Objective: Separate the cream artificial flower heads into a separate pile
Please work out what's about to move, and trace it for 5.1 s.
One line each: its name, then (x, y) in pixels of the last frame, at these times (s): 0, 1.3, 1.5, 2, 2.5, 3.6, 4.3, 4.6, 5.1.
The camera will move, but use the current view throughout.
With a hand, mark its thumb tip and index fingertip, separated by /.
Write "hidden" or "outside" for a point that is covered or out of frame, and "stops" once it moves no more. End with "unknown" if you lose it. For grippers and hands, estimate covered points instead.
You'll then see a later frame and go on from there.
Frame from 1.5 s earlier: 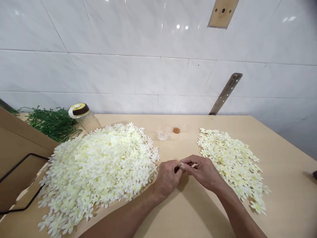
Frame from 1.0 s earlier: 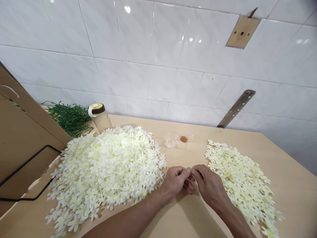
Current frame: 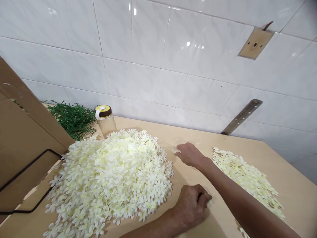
small stack of cream artificial flower heads: (210, 201) (197, 176) (197, 176) (203, 180) (208, 176) (198, 178) (202, 177) (203, 181) (201, 179)
left hand: (209, 197)/(212, 204) (195, 171)/(194, 176) (195, 174)/(194, 177) (197, 174)/(194, 178) (195, 173)/(193, 178) (197, 177)/(197, 185) (195, 174)/(194, 179) stops
right hand: (177, 154)/(179, 156) (201, 177)/(196, 181) (200, 178)/(198, 184) (208, 179)/(206, 185) (213, 175)/(208, 179) (202, 181)/(197, 175) (202, 178)/(198, 174) (207, 178)/(203, 185) (204, 180)/(200, 184)

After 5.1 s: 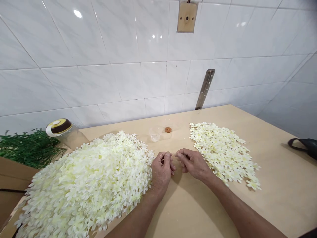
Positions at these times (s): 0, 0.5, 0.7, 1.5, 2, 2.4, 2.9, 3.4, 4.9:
left hand: (170, 153)/(172, 158) (173, 153)/(175, 158) (174, 153)/(176, 160) (175, 156)/(176, 164) (175, 156)/(175, 160) (173, 153)/(174, 159) (174, 153)/(175, 162) (177, 156)/(177, 160) (172, 153)/(172, 160)
right hand: (178, 155)/(177, 160) (175, 158)/(178, 155) (175, 159)/(175, 156) (178, 153)/(183, 164) (179, 152)/(180, 160) (175, 157)/(174, 156) (174, 157)/(173, 159) (178, 154)/(178, 161) (183, 149)/(183, 154)

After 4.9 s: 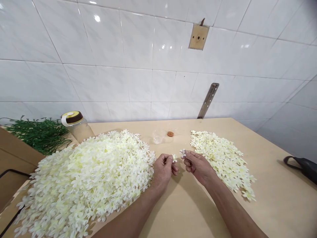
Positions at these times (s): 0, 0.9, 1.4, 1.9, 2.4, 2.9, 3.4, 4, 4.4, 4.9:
right hand: (185, 152)/(185, 158) (173, 156)/(171, 156) (173, 155)/(173, 158) (175, 152)/(176, 161) (175, 152)/(178, 164) (174, 152)/(176, 159) (180, 147)/(181, 157) (176, 150)/(174, 149) (173, 155)/(173, 157) (174, 153)/(175, 161)

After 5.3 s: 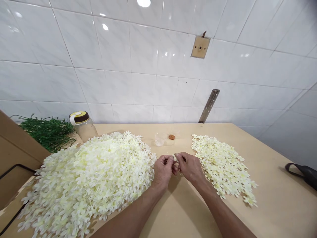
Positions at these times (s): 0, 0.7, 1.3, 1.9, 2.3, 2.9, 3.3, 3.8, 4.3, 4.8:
right hand: (177, 154)/(178, 164) (176, 156)/(176, 165) (177, 156)/(178, 166) (180, 152)/(183, 163) (180, 149)/(180, 156) (175, 157)/(175, 160) (177, 156)/(176, 163) (177, 154)/(178, 162) (176, 155)/(176, 159) (179, 151)/(181, 160)

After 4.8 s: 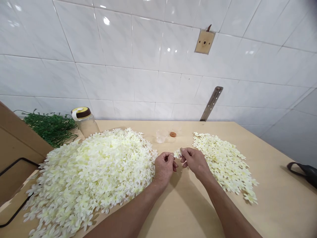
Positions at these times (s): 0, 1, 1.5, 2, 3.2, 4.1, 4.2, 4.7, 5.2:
left hand: (174, 154)/(174, 158) (177, 156)/(177, 164) (174, 155)/(175, 159) stops
right hand: (181, 148)/(182, 157) (173, 152)/(169, 147) (178, 154)/(179, 157) (178, 153)/(177, 159) (176, 156)/(179, 161) (178, 151)/(183, 161) (177, 152)/(183, 162) (177, 153)/(181, 162) (176, 153)/(179, 161)

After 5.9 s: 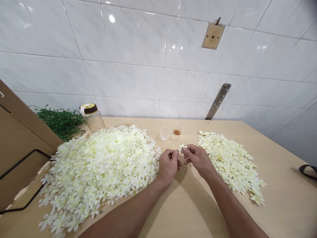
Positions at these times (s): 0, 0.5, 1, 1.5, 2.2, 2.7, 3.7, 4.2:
small stack of cream artificial flower heads: (183, 148) (182, 156) (177, 153) (180, 155) (178, 152) (179, 152) (180, 149) hidden
right hand: (182, 149)/(183, 155) (181, 157)/(183, 158) (179, 150)/(180, 157) (179, 150)/(183, 161) (178, 153)/(180, 159) (182, 149)/(184, 151) (185, 146)/(185, 154) (177, 150)/(174, 145)

